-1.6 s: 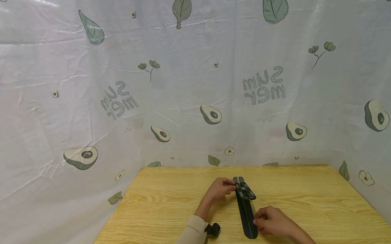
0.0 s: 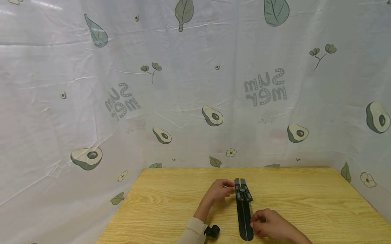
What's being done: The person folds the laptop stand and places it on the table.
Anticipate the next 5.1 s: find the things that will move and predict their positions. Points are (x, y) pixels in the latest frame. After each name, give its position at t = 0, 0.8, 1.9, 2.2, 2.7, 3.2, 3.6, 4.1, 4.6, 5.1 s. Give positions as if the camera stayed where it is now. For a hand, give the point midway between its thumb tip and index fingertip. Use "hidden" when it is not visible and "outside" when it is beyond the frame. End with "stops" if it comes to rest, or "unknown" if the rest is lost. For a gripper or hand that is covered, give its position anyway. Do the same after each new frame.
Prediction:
left hand: (231, 188) (229, 188) (234, 189) (235, 189) (235, 188) (234, 189) (234, 190) (234, 193) (233, 197) (233, 198)
right hand: (247, 223) (251, 200) (239, 187) (239, 187) (240, 189) (240, 189) (241, 189) (240, 190) (241, 195) (241, 198)

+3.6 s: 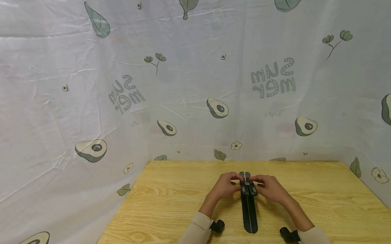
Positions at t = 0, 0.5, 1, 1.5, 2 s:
left hand: (239, 184) (238, 187) (238, 190) (238, 192) (238, 194)
right hand: (246, 183) (245, 184) (245, 188) (246, 191) (247, 194)

